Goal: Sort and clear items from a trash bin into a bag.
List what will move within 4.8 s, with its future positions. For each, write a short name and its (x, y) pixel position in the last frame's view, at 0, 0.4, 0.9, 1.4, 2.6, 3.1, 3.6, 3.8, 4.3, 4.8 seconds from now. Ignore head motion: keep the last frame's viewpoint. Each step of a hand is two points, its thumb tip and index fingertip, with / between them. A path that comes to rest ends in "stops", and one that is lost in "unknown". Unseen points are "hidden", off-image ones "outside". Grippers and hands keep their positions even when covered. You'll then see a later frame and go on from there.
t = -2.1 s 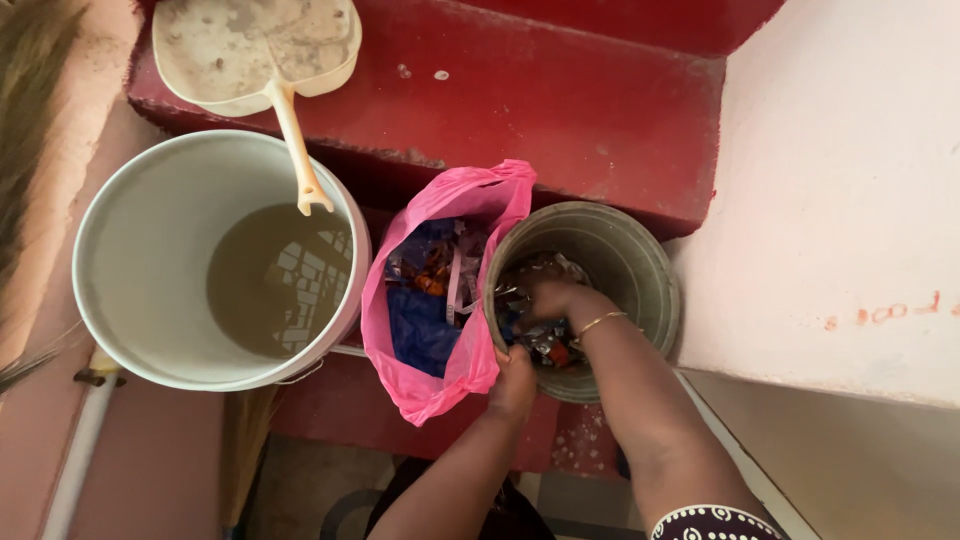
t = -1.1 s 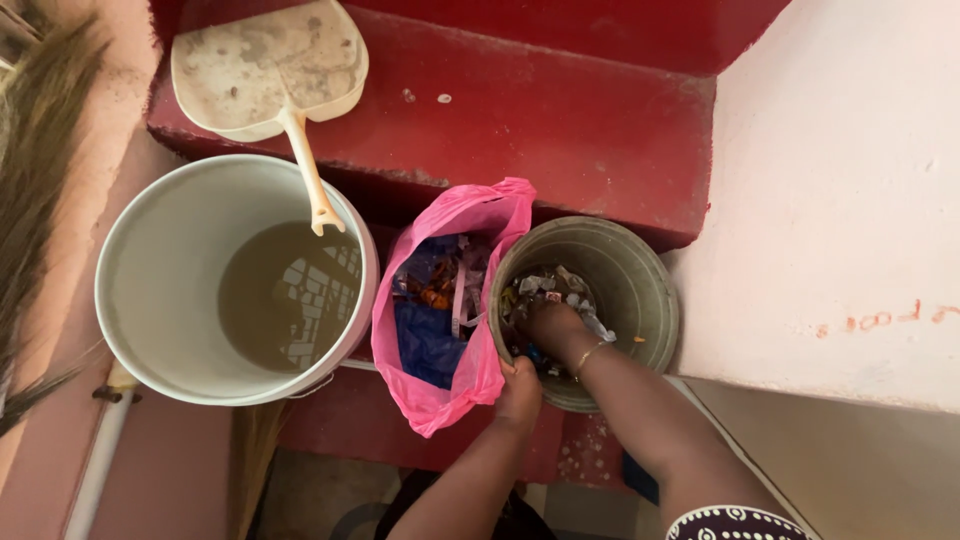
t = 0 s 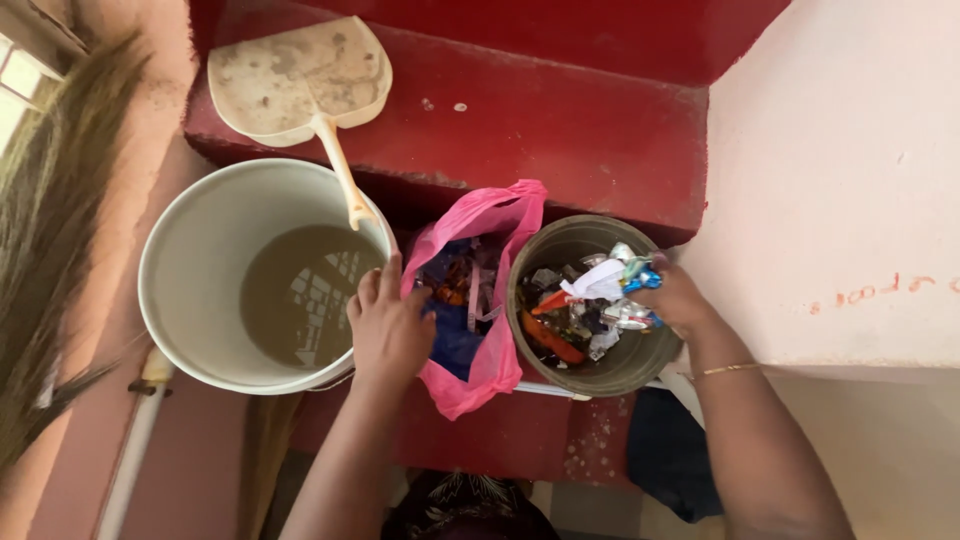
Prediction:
gray-green plastic trash bin: (595, 306) (595, 306) (595, 306) (595, 306) (595, 306) (595, 306) (595, 306) (598, 311) (607, 338) (619, 346)
pink plastic bag: (470, 297) (467, 301) (454, 308) (442, 306) (461, 307) (449, 300) (465, 305) stops
bunch of silver, blue and white wrappers: (615, 288) (627, 270) (440, 271) hidden hidden hidden hidden hidden hidden hidden
clump of mixed scraps with orange piece: (561, 327) (561, 327) (561, 327) (561, 327) (561, 327) (561, 327) (561, 327) (561, 327) (581, 342) (603, 349)
left hand: (435, 318)/(433, 287) (406, 305)/(413, 243) (387, 300)/(394, 235) (380, 301)/(383, 235) (387, 304)/(393, 239) (394, 295)/(388, 245) (560, 403)/(543, 391) (553, 374)/(522, 355) (547, 401)/(521, 362) (534, 401)/(525, 362)
right hand: (628, 297)/(631, 275) (639, 281)/(635, 248) (459, 275)/(458, 257) (458, 272)/(464, 251) (478, 271)/(470, 260) (540, 277)/(516, 257) (623, 349)/(621, 328) (624, 349)/(624, 332) (660, 365)/(662, 347) (687, 430)/(681, 387)

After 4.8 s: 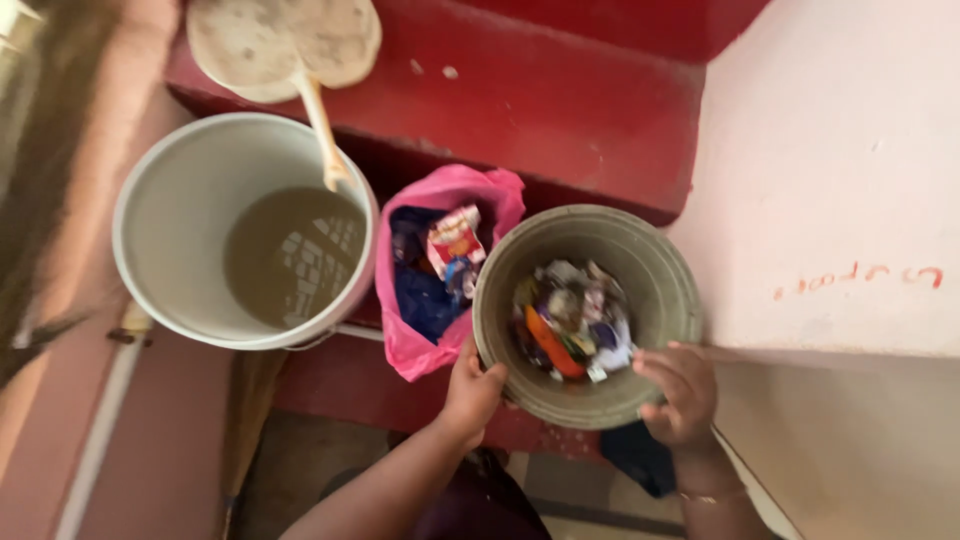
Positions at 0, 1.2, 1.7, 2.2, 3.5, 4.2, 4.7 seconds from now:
gray-green plastic trash bin: (586, 316) (526, 287) (516, 279) (518, 258) (524, 256) (500, 284) (512, 308)
clump of mixed scraps with orange piece: (571, 321) (502, 310) (449, 284) (406, 263) hidden hidden hidden
yellow packet with white stripe: hidden hidden hidden hidden (409, 241) (415, 261) (415, 261)
left hand: (503, 370)/(498, 332) (408, 283)/(404, 231) (384, 282)/(396, 217) (382, 282)/(392, 216) (376, 283)/(383, 212) (379, 286)/(387, 218) (393, 291)/(407, 244)
right hand: (643, 399)/(642, 359) (515, 316)/(557, 304) (441, 285)/(479, 269) (440, 280)/(477, 263) (453, 281)/(486, 266) (520, 331)/(573, 330) (551, 407)/(603, 398)

